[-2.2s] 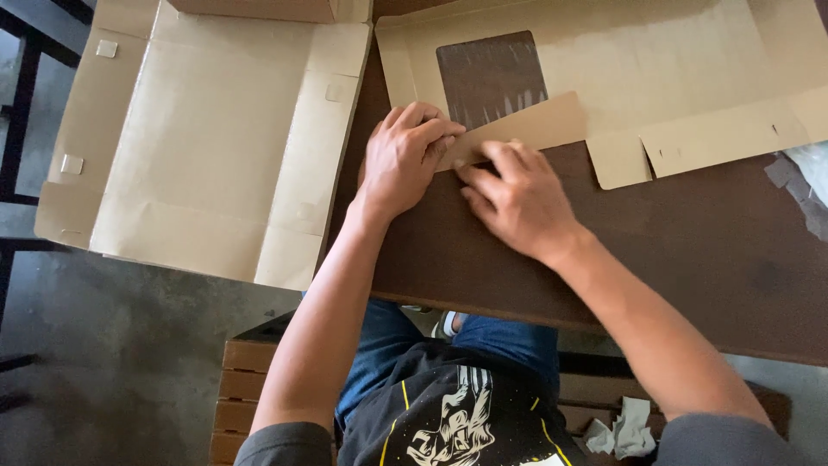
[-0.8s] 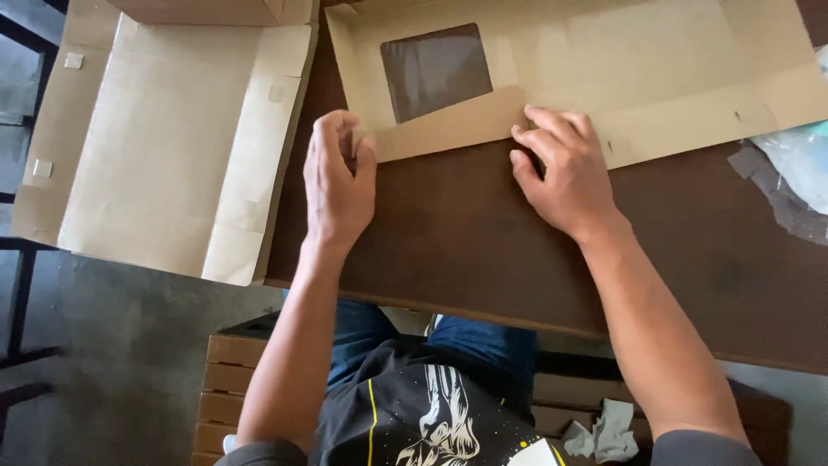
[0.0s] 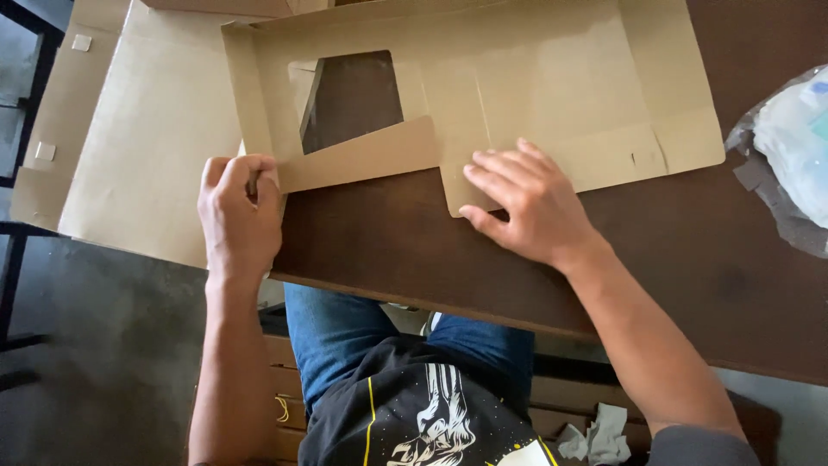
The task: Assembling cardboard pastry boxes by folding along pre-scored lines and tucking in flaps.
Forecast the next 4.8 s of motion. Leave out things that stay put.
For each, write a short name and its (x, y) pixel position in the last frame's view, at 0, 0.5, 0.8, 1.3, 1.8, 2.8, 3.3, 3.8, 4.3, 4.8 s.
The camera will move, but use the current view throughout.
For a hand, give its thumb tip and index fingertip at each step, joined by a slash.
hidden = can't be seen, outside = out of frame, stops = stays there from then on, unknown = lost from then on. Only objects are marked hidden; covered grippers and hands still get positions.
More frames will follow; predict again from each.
left hand: (263, 178)/(270, 167) (449, 234)/(438, 161) (464, 226)/(450, 149) (462, 172)/(445, 162) (453, 157)/(440, 155) (444, 149)/(460, 127) (450, 147)/(451, 129) (451, 135)/(453, 117) (451, 134)/(456, 121) (454, 141)/(455, 119)
right hand: (461, 212)/(465, 172) (473, 226)/(473, 163) (503, 195)/(490, 142) (519, 173)/(494, 150) (488, 169)/(503, 153) (485, 171)/(498, 130) (486, 172)/(493, 136) (474, 180)/(477, 153) (444, 207)/(449, 167) (477, 177)/(486, 156)

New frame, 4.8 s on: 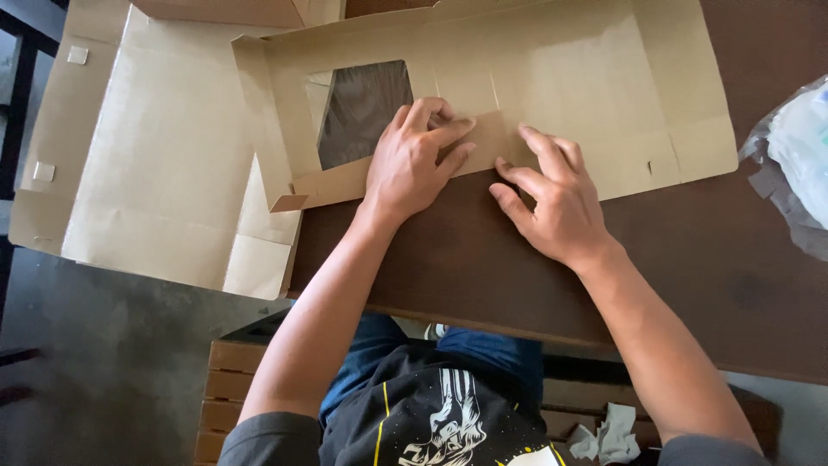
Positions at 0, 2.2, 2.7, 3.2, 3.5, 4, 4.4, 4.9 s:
right hand: (494, 188)/(501, 165) (353, 296)/(364, 282) unknown

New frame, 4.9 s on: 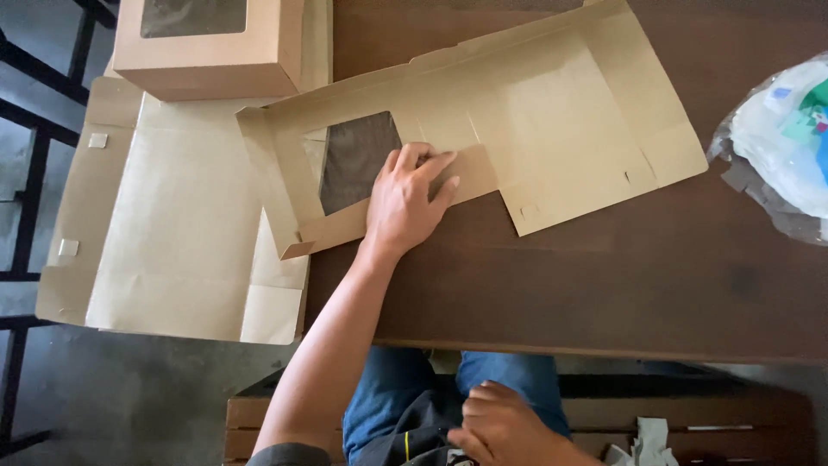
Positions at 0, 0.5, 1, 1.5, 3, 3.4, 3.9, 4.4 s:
left hand: (451, 180)/(450, 155) (451, 182)/(451, 157) (527, 240)/(498, 184) (528, 235)/(495, 185) (526, 174)/(503, 156) (506, 168)/(514, 129) (506, 169)/(516, 161) (497, 169)/(519, 163)
right hand: (450, 430)/(481, 444) (459, 410)/(498, 432) (663, 166)/(660, 220) (682, 131)/(665, 118) (708, 123)/(663, 116) (634, 145)/(686, 94) (616, 169)/(607, 127) (543, 206)/(517, 168)

